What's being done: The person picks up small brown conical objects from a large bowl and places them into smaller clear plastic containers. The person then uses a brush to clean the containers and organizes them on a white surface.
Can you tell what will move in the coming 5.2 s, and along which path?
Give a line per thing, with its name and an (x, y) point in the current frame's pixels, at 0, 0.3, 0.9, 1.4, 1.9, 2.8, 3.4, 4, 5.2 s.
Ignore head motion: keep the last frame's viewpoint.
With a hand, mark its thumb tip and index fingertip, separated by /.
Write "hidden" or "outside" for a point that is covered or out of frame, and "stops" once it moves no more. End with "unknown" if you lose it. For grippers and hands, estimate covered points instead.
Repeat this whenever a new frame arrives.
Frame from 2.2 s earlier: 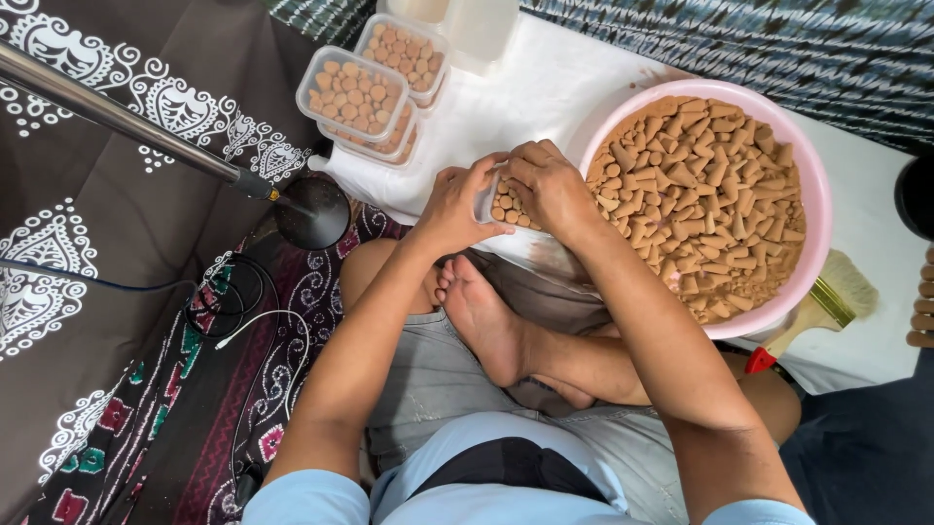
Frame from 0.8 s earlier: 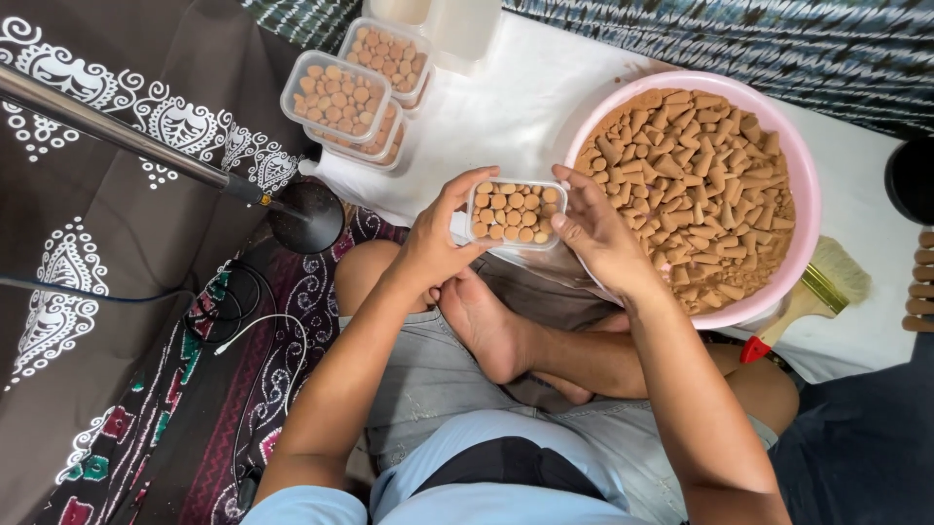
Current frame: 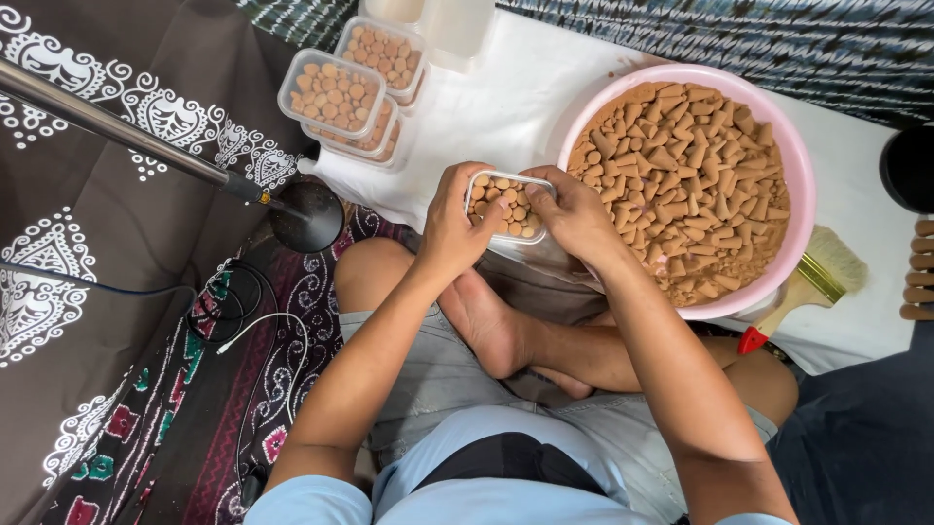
small clear plastic container of brown cones: (508, 207) (485, 182) stops
left hand: (505, 201)/(491, 167) (473, 164)/(465, 152) (475, 174)/(460, 128) (630, 230)/(640, 220) (680, 200)/(678, 183) (715, 241)/(719, 228) (734, 234)/(764, 236) (697, 187)/(714, 180) (715, 261)/(734, 241)
right hand: (531, 194)/(520, 182) (587, 203)/(585, 183) (638, 223)/(652, 175) (692, 285)/(682, 272) (696, 290)/(681, 283) (698, 292)/(686, 291) (700, 291)/(690, 301) (705, 292)/(694, 303) (698, 294)/(686, 299)

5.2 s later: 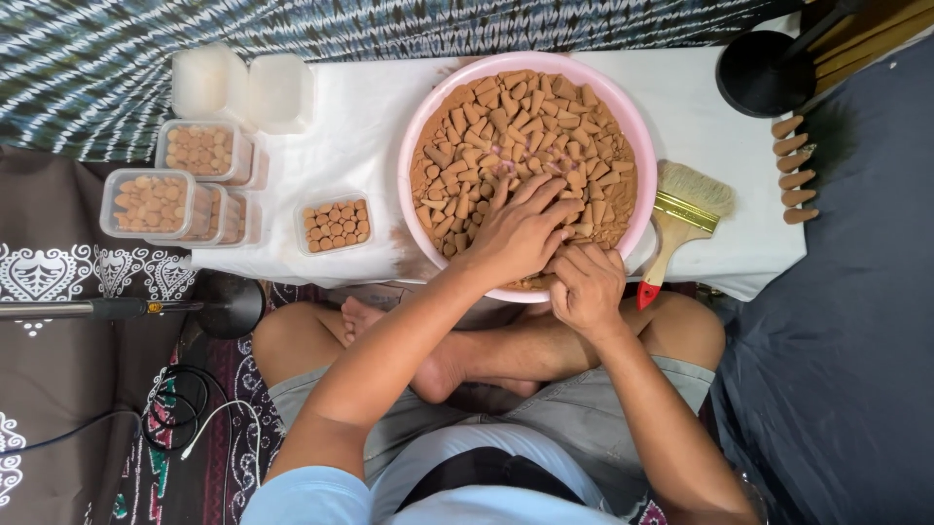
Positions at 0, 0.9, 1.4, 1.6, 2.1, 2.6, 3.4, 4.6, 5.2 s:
small clear plastic container of brown cones: (336, 226) (336, 226) (336, 226) (336, 226) (336, 226) (336, 226) (336, 226) (353, 230) (358, 228)
small brown cone: hidden hidden hidden hidden hidden hidden (425, 260) (336, 212) hidden
left hand: (563, 232)/(574, 206) (477, 140)/(489, 132) (516, 193)/(513, 193) (507, 159)/(504, 162) (535, 158)/(529, 158) (544, 159)/(526, 159) (415, 260)/(411, 254) (349, 267)/(311, 206) (349, 266)/(315, 205)
right hand: (558, 268)/(554, 276) (560, 271)/(553, 265) (555, 267)/(554, 283) (557, 266)/(554, 280) (559, 266)/(558, 279) (562, 266)/(557, 276) (419, 271)/(412, 247) (344, 210)/(328, 204) (348, 205)/(338, 199)

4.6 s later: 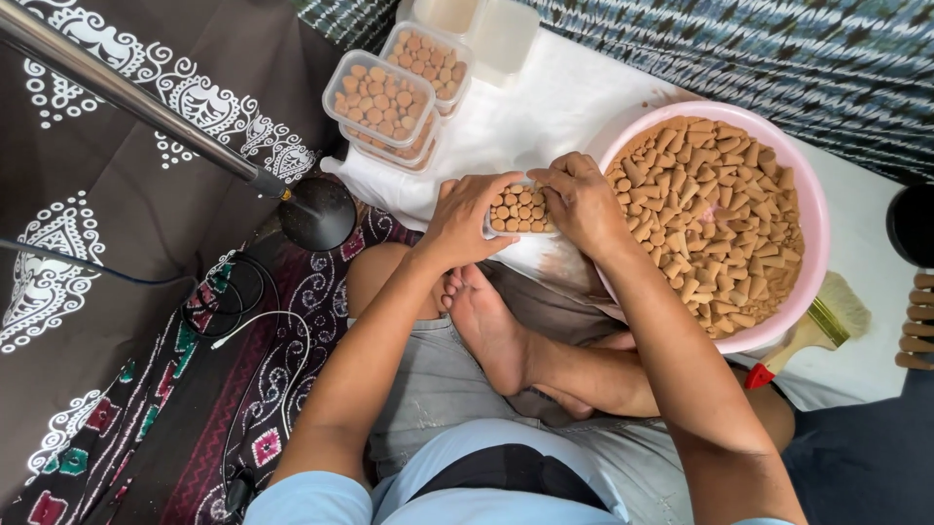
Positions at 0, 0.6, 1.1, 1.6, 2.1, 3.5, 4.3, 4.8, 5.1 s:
small clear plastic container of brown cones: (521, 209) (524, 209) (522, 209) (522, 210) (520, 210) (525, 208) (533, 273) (545, 323) (559, 341)
left hand: (513, 241)/(521, 172) (511, 240)/(522, 173) (512, 239)/(523, 175) (507, 233)/(529, 186) (508, 234)/(528, 189) (509, 235)/(527, 190) (502, 289)/(525, 235) (536, 335)/(534, 278) (559, 356)/(556, 302)
right hand: (545, 190)/(536, 178) (545, 186)/(536, 176) (542, 195)/(538, 169) (543, 194)/(548, 185) (539, 188)/(553, 185) (541, 184)/(547, 177) (553, 256)/(550, 242) (566, 305)/(564, 291) (585, 322)/(573, 307)

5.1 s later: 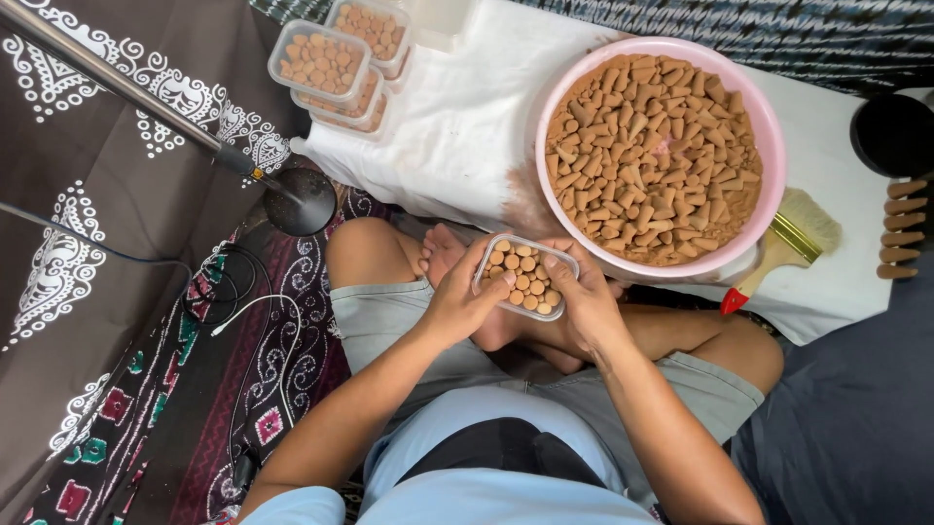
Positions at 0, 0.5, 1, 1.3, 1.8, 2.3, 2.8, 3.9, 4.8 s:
small clear plastic container of brown cones: (527, 277) (542, 295) (553, 301) (557, 302) (561, 305) (490, 163) (494, 158) (504, 154) (504, 154)
clear plastic lid: hidden hidden hidden hidden hidden hidden hidden outside (498, 75)
left hand: (522, 285)/(518, 236) (544, 298)/(533, 259) (524, 302)/(533, 252) (533, 312)/(535, 256) (542, 314)/(543, 252) (461, 148)/(460, 144) (468, 138)/(466, 144) (458, 183)/(458, 106) (431, 164)/(429, 129)
right hand: (550, 255)/(539, 245) (539, 299)/(545, 255) (562, 315)/(562, 271) (581, 305)/(573, 273) (591, 293)/(571, 264) (617, 269)/(633, 250) (637, 255)/(653, 252) (431, 39)/outside (517, 151)/outside

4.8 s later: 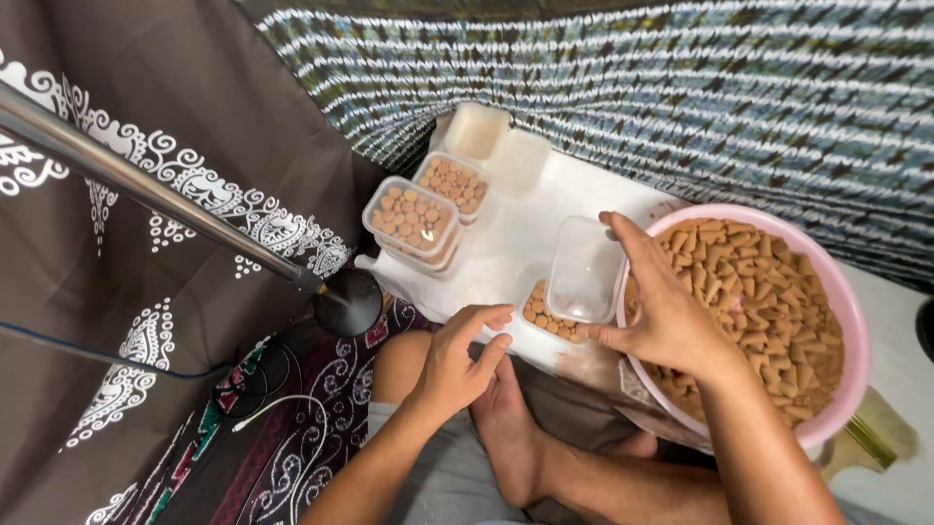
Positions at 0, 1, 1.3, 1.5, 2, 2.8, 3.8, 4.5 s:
clear plastic lid: (585, 270) outside outside (626, 513) outside outside (667, 515) outside
wooden paintbrush with red tip: (858, 445) (877, 444) outside (895, 509) outside outside outside outside
left hand: (511, 338)/(513, 304) outside/(656, 446) outside/(666, 460) (607, 483)/(674, 456) outside/(727, 493) (649, 503)/(713, 460) (618, 480)/(686, 443) (646, 502)/(692, 451)
right hand: (594, 335)/(615, 214) (860, 517)/(854, 476) outside outside outside outside outside outside

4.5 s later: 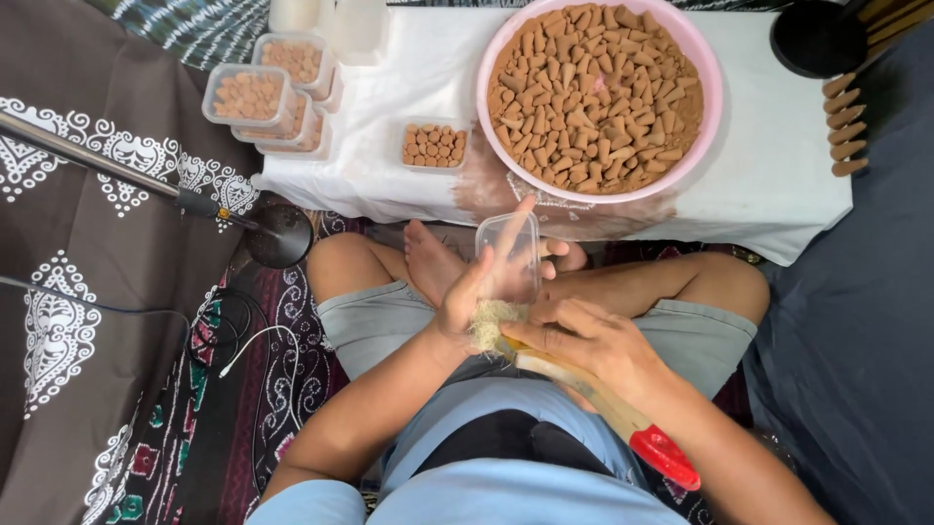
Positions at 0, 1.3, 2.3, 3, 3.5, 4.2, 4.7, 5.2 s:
clear plastic lid: (506, 267) (505, 273) (498, 270) (525, 286) (514, 298) (530, 279) (447, 211) (410, 173)
wooden paintbrush with red tip: (562, 373) (552, 351) (620, 294) (581, 286) (578, 305) (588, 270) (751, 206) (728, 180)
left hand: (480, 242)/(526, 199) (431, 242)/(515, 192) (506, 244)/(506, 226) (498, 257)/(552, 233) (486, 249)/(551, 229) (515, 267)/(538, 228) (443, 214)/(435, 186) (390, 177)/(399, 172)
right hand: (532, 360)/(510, 324) (512, 330)/(504, 289) (564, 271)/(586, 252) (551, 275)/(553, 240) (526, 289)/(534, 269) (563, 252)/(566, 214) (747, 208)/(754, 162) (764, 210)/(738, 152)

